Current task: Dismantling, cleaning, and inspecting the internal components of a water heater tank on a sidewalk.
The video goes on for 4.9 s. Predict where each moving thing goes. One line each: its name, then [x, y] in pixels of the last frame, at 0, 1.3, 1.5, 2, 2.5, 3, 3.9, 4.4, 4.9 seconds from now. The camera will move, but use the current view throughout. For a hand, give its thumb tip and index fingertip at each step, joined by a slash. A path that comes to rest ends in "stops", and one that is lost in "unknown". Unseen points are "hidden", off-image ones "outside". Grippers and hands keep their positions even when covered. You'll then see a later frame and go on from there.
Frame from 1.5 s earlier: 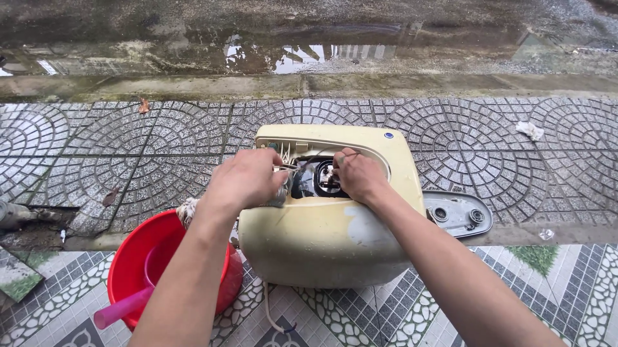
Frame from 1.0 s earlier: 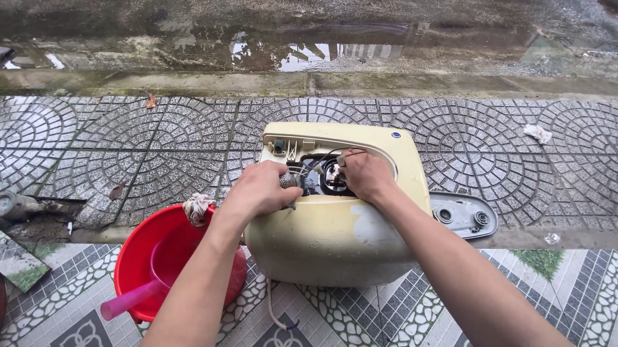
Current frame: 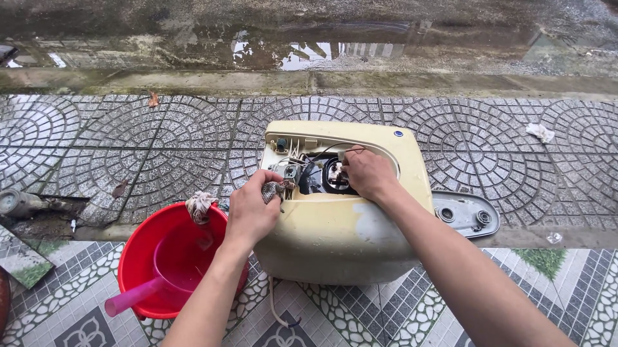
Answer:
grey mesh scrubbing cloth: [273, 190] [295, 190] [288, 174] [301, 186] [307, 174] [294, 172] [303, 174] [327, 230] [398, 279]
grey thermostat with wires: [285, 173] [285, 173] [289, 165] [285, 167] [296, 162] hidden hidden [349, 218] [446, 269]
left hand: [279, 201]/[283, 184] [309, 193]/[288, 185] [295, 175]/[286, 171] [298, 186]/[303, 178] [300, 170]/[302, 173] [303, 173]/[303, 168] [303, 180]/[305, 171] [342, 212]/[342, 210] [417, 253]/[413, 251]

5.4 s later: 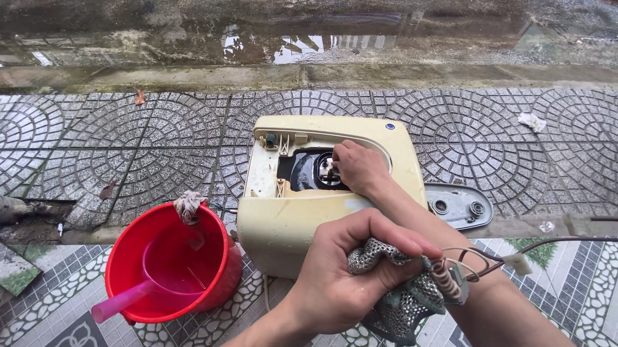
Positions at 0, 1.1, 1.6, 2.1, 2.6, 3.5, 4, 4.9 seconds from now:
grey mesh scrubbing cloth: [398, 289] [275, 186] [271, 184] [263, 181] [258, 188] [313, 171] [348, 224] [296, 190]
grey thermostat with wires: [454, 283] [295, 172] [293, 164] [287, 163] [285, 165] [347, 148] [359, 262] [313, 195]
left hand: [418, 260]/[414, 256] [284, 189]/[276, 179] [272, 181]/[263, 176] [259, 163]/[251, 160] [261, 167]/[248, 164] [311, 156]/[315, 162] [358, 231]/[355, 202] [308, 193]/[311, 183]

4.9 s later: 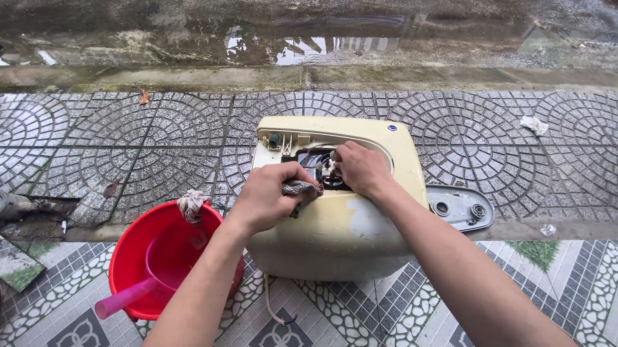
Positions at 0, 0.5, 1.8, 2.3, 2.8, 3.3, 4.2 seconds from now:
grey mesh scrubbing cloth: [298, 190] [335, 209] [342, 238] [350, 237] [290, 177] [279, 187] [290, 182]
grey thermostat with wires: [315, 196] [366, 240] [409, 318] [373, 285] [307, 186] [316, 180] [318, 199]
left hand: [310, 193]/[314, 184] [372, 218]/[363, 209] [377, 318]/[394, 286] [367, 264]/[337, 266] [289, 167]/[285, 184] [294, 179]/[278, 190] [286, 165]/[295, 182]
right hand: [338, 163]/[340, 162] [338, 164]/[342, 161] [334, 162]/[338, 163] [334, 161]/[338, 162] [336, 165]/[339, 164] [336, 163]/[341, 165] [309, 175]/[300, 165]

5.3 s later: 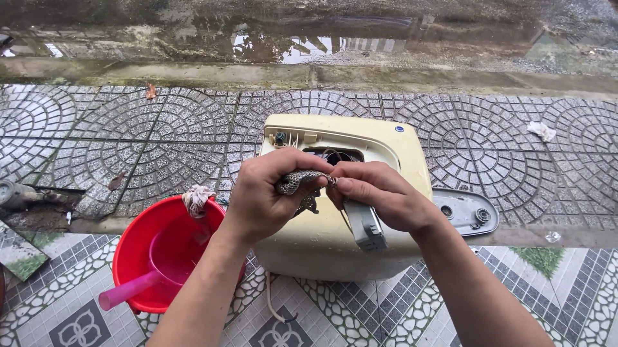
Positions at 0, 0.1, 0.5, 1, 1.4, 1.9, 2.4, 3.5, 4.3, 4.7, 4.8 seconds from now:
grey mesh scrubbing cloth: [302, 186] [300, 186] [298, 177] [280, 187] [291, 185] [305, 181] [302, 223] hidden hidden hidden hidden
grey thermostat with wires: [364, 225] [364, 229] [355, 227] [389, 169] [339, 171] [331, 179] [329, 182] [290, 161] [293, 159] [297, 163] [296, 164]
left hand: [329, 175]/[329, 168] [330, 174]/[332, 169] [323, 168]/[324, 177] [298, 158]/[297, 174] [274, 154]/[280, 137] [338, 203]/[340, 183] [311, 224]/[310, 219] [277, 168]/[274, 159] [266, 171]/[280, 155] [269, 170]/[286, 158] [268, 173]/[287, 159]
right hand: [340, 176]/[334, 204] [335, 182]/[335, 212] [329, 188]/[335, 198] [392, 133]/[384, 128] [354, 156]/[350, 141] [347, 188]/[342, 180] [352, 178]/[350, 170] [318, 179]/[302, 163] [324, 185]/[303, 155] [322, 188]/[309, 163] [321, 186]/[308, 160]

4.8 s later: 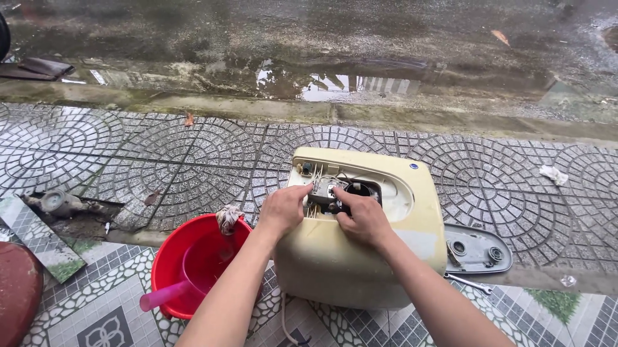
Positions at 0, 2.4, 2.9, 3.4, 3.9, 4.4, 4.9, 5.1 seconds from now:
grey thermostat with wires: [324, 191] [358, 234] stops
cream water heater tank: [360, 231] [360, 231] [360, 231] [360, 231] [364, 235] [358, 250] [365, 256] [362, 249]
right hand: [344, 212]/[333, 189] outside [544, 268]/[517, 241] [404, 277]/[387, 218] [377, 306]/[388, 241] [397, 319]/[382, 251] [398, 320]/[387, 249] [394, 307]/[381, 247]

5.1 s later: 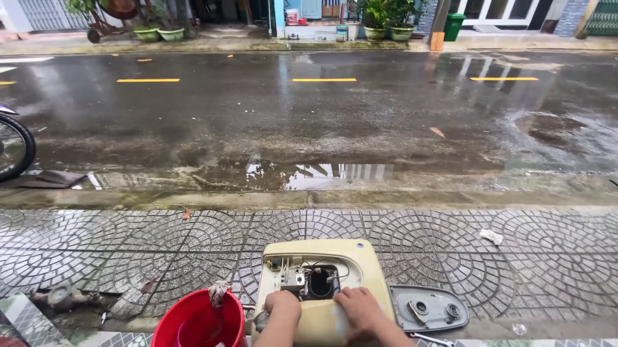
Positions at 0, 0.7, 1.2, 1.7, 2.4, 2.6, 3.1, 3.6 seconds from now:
grey mesh scrubbing cloth: hidden hidden hidden [313, 258] [231, 300] [236, 299] hidden hidden
left hand: [291, 316]/[286, 304] [300, 310]/[285, 304] [308, 258]/[302, 258] [319, 253]/[322, 246] [224, 285]/[226, 282] [236, 296]/[232, 283] [236, 305]/[247, 304] [326, 268]/[316, 280]
right hand: outside/[334, 299] [346, 345]/[337, 301] [335, 288]/[334, 276] [330, 290]/[340, 260] [339, 289]/[342, 279] stops

